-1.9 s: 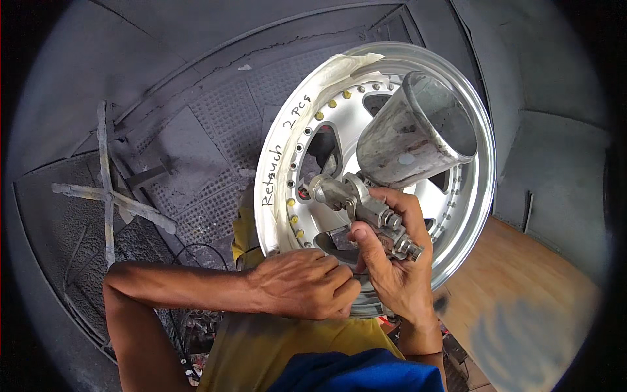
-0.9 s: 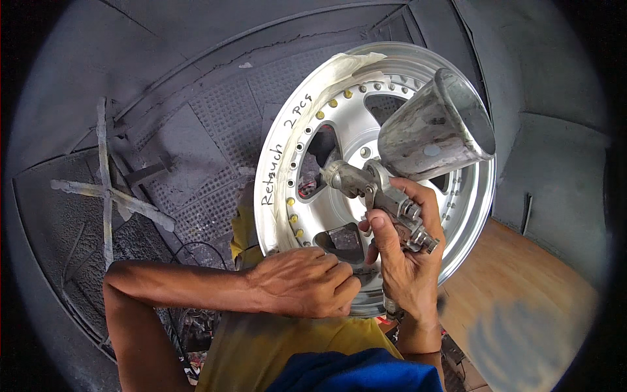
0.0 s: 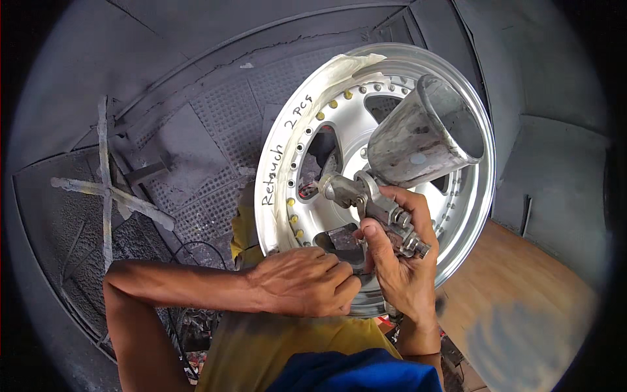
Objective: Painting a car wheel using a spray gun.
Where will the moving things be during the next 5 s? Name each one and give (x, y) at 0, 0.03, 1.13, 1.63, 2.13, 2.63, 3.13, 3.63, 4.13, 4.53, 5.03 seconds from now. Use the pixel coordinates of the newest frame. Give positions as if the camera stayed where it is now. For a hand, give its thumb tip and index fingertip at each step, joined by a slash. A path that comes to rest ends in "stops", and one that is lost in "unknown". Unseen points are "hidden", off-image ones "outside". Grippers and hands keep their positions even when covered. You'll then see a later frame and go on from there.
metal spray gun with paint cup: (390, 189) (390, 189) (387, 192) (397, 188) (391, 196) (391, 199) (386, 206) (393, 200) (390, 203) (386, 205) (399, 198)
right hand: (364, 227)/(379, 198) (364, 226)/(380, 198) (362, 230)/(378, 201) (371, 223)/(387, 197) (365, 236)/(383, 206) (365, 240)/(382, 212) (362, 248)/(376, 215) (366, 241)/(383, 212) (365, 242)/(381, 211) (363, 245)/(378, 214) (372, 237)/(391, 208)

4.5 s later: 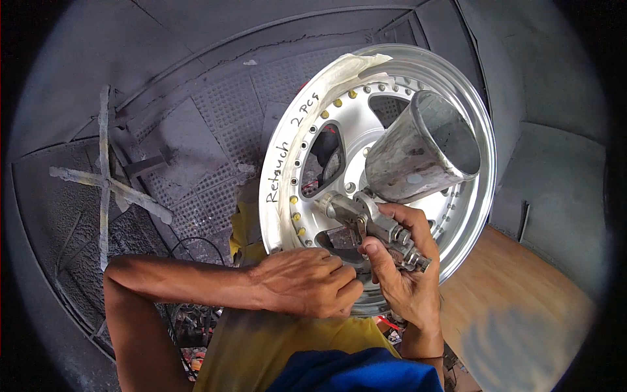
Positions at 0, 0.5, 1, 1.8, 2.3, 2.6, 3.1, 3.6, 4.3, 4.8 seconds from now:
metal spray gun with paint cup: (387, 204) (399, 197) (391, 207) (386, 196) (388, 197) (380, 198) (387, 192) (395, 180) (384, 179) (398, 175)
left hand: (345, 297)/(336, 286) (347, 300)/(337, 286) (345, 301)/(332, 289) (322, 268)/(316, 261) (309, 263)/(314, 250) (326, 282)/(329, 267) (343, 286)/(338, 279) (348, 292)/(343, 285) (352, 301)/(347, 291) (352, 302)/(344, 292)
right hand: (363, 243)/(378, 212) (372, 236)/(391, 207) (366, 247)/(382, 218) (357, 240)/(376, 202) (357, 240)/(378, 201) (352, 241)/(368, 206) (358, 233)/(375, 200) (369, 217)/(384, 191) (359, 215)/(375, 190) (375, 204)/(389, 181)

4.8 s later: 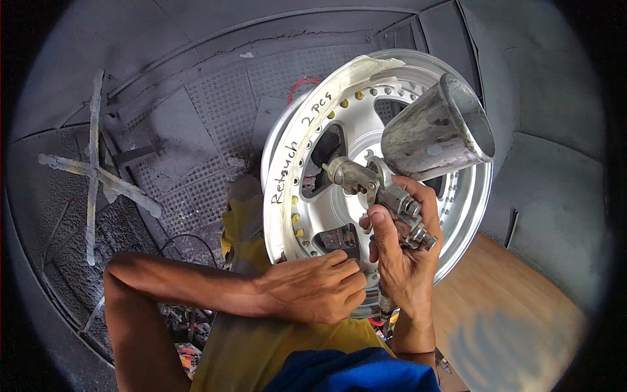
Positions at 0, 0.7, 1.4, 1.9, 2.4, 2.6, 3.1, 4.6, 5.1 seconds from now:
metal spray gun with paint cup: (400, 177) (387, 188) (407, 176) (401, 173) (409, 168) (406, 171) (404, 176) (413, 172) (405, 177)
right hand: (376, 206)/(390, 183) (362, 224)/(376, 199) (379, 209)/(395, 186) (377, 203)/(394, 180) (384, 197)/(399, 177) (380, 202)/(394, 182) (377, 209)/(391, 187) (392, 201)/(408, 178) (379, 208)/(393, 186)

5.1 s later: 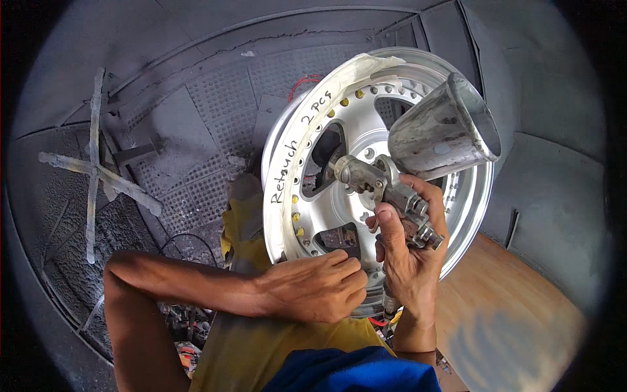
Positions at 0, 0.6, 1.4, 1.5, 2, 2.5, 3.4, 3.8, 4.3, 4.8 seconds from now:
metal spray gun with paint cup: (406, 176) (412, 177) (398, 189) (395, 192) (393, 195) (394, 193) (385, 198) (386, 194) (394, 187) (379, 195)
right hand: (379, 208)/(393, 185) (387, 207)/(405, 183) (372, 224)/(388, 199) (372, 228)/(386, 201) (371, 232)/(385, 206) (369, 231)/(383, 205) (364, 238)/(377, 209) (365, 233)/(378, 205) (371, 225)/(384, 200) (354, 236)/(370, 203)

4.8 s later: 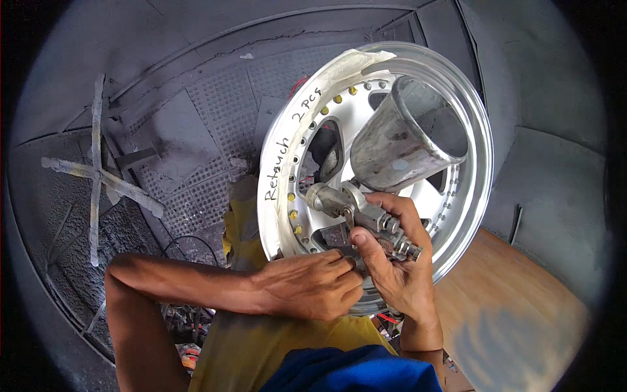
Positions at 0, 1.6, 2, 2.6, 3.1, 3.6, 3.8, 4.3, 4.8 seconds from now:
metal spray gun with paint cup: (376, 193) (387, 187) (403, 173) (400, 179) (413, 169) (438, 224) (435, 267) (410, 316) (404, 339)
left hand: (342, 296)/(336, 289) (343, 299)/(336, 291) (342, 297)/(336, 290) (343, 299)/(336, 292) (342, 296)/(336, 289) (369, 311)/(365, 298) (380, 326)/(394, 307) (381, 332)/(380, 322) (388, 339)/(387, 332)
right hand: (352, 234)/(368, 201) (363, 226)/(377, 197) (377, 208)/(392, 182) (377, 215)/(390, 188) (392, 198)/(410, 174) (407, 264)/(424, 233) (404, 306)/(423, 275) (378, 343)/(397, 314) (381, 359)/(397, 335)

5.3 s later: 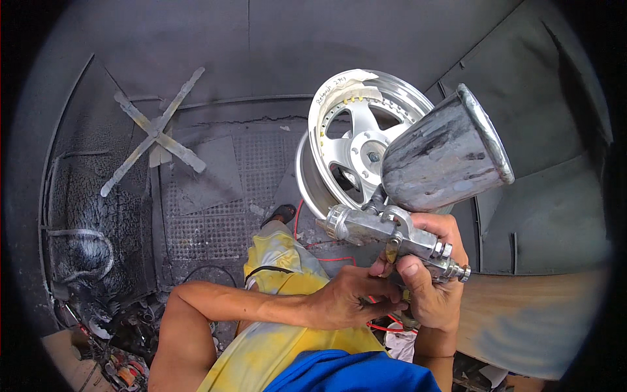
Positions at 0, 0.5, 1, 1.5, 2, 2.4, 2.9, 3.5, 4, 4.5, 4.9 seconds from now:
metal spray gun with paint cup: (409, 209) (418, 133) (396, 29) (393, 35) (394, 61) (360, 69) (393, 125) (376, 157) (371, 154) (378, 152) (386, 151)
left hand: (398, 308)/(397, 302) (381, 251)/(384, 238) (403, 182)/(400, 169) (404, 180)/(404, 164) (344, 160)/(335, 138) (365, 111)/(354, 81) (334, 42)/(338, 51) (314, 131)/(324, 145) (310, 145)/(321, 156) stops
right hand: (393, 262)/(404, 223) (413, 178)/(417, 152) (392, 56)/(398, 38) (399, 57)/(398, 47) (362, 98)/(374, 70) (334, 120)/(354, 75) (370, 143)/(384, 125) (354, 168)/(367, 160) (351, 164)/(362, 157) (358, 160)/(369, 159) (367, 156)/(377, 158)

